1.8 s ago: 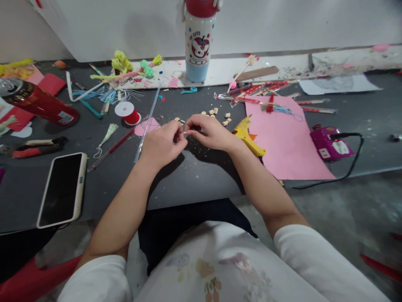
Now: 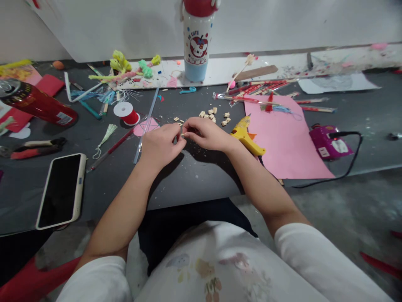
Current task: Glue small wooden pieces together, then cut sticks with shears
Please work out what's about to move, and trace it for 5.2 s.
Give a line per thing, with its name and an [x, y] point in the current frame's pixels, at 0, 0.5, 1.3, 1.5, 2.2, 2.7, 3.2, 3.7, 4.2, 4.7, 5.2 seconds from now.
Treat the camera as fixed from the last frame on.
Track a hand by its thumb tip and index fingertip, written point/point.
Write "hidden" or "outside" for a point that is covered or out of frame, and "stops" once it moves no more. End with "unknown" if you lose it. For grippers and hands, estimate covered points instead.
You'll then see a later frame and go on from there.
small glued wooden piece: [183, 134] [184, 130] [184, 131] [185, 129] [187, 129] [188, 128] [189, 127] [190, 128] [190, 129] stops
left hand: [179, 137]/[177, 140] [178, 135]/[181, 131] [176, 136]/[176, 136] [178, 133]/[178, 132] [186, 131]/[184, 129] [188, 131]/[187, 130] [189, 130]/[188, 131] [189, 130]/[188, 132] [188, 133]/[187, 131] stops
right hand: [185, 134]/[186, 136] [186, 131]/[187, 133] [186, 131]/[186, 133] [187, 129]/[187, 130] [187, 131]/[190, 123] [185, 131]/[191, 117] [187, 130]/[193, 121] [191, 128]/[194, 123] [191, 133]/[198, 124] [193, 134]/[201, 125] [196, 133]/[205, 122]

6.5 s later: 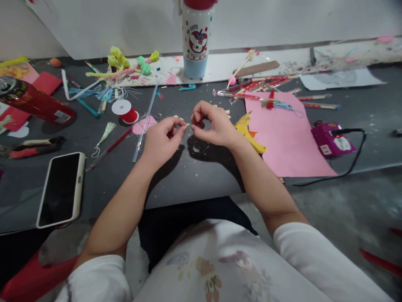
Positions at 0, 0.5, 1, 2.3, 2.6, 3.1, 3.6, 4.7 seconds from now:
left hand: [185, 127]/[184, 127] [188, 125]/[186, 129] [184, 122]/[190, 129] [183, 135]/[177, 136] [179, 133]/[176, 133] [178, 129]/[182, 125] stops
right hand: [194, 129]/[200, 123] [185, 129]/[188, 124] [191, 127]/[195, 125] [197, 128]/[197, 127] stops

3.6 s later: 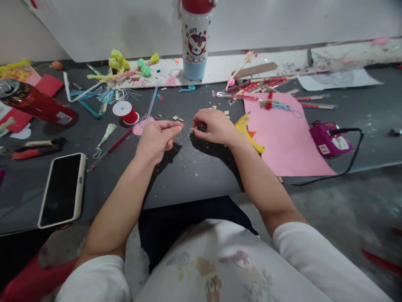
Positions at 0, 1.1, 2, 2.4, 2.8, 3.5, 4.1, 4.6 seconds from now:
left hand: [181, 129]/[183, 127] [180, 128]/[184, 127] [184, 132]/[180, 133] [182, 131]/[182, 129] [178, 130]/[179, 129] [181, 133]/[180, 132] [187, 129]/[186, 128] [189, 127]/[186, 131]
right hand: [195, 130]/[195, 130] [195, 130]/[195, 129] [195, 131]/[196, 130] [195, 130]/[195, 130] [195, 130]/[195, 130] [194, 129]/[194, 128] [187, 128]/[190, 126] [188, 129]/[186, 124]

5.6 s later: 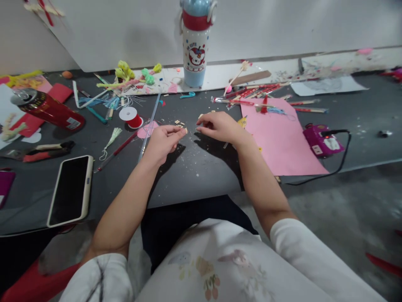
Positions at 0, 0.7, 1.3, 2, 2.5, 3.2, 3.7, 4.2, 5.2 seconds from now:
yellow hot glue gun: [242, 125] [240, 132] [248, 115] [222, 116] [217, 120] stops
small glued wooden piece: [186, 130] [189, 133] [186, 127] [179, 120] stops
left hand: [188, 130]/[185, 133] [191, 134]/[187, 134] [189, 129]/[185, 130] [181, 119]/[179, 123] [182, 120]/[179, 123] [182, 120]/[178, 123] [182, 119]/[178, 124] stops
right hand: [198, 130]/[197, 127] [240, 142]/[249, 136] [244, 115]/[244, 121] [222, 125]/[211, 133] [217, 130]/[212, 139] [217, 130]/[213, 142] stops

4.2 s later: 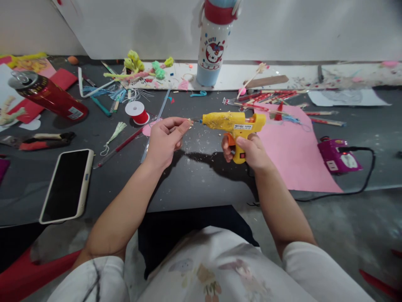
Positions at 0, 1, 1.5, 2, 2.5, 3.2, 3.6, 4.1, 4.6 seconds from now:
yellow hot glue gun: [236, 126] [234, 127] [234, 127] [234, 128] [234, 128] [253, 132] [242, 149] [242, 139] [242, 139]
small glued wooden piece: [191, 122] [189, 120] [189, 120] [189, 120] [188, 120] [182, 117] stops
left hand: [195, 122]/[189, 124] [193, 119]/[188, 123] [192, 118]/[188, 124] [193, 119]/[187, 124] [193, 120]/[188, 123] [185, 115]/[181, 120] stops
right hand: [235, 138]/[227, 148] [232, 139]/[226, 150] [233, 139]/[227, 149] [233, 139]/[227, 149] [233, 139]/[227, 149] [251, 142]/[254, 137] [239, 141]/[243, 141] [191, 127]/[190, 129] [193, 124]/[191, 124]

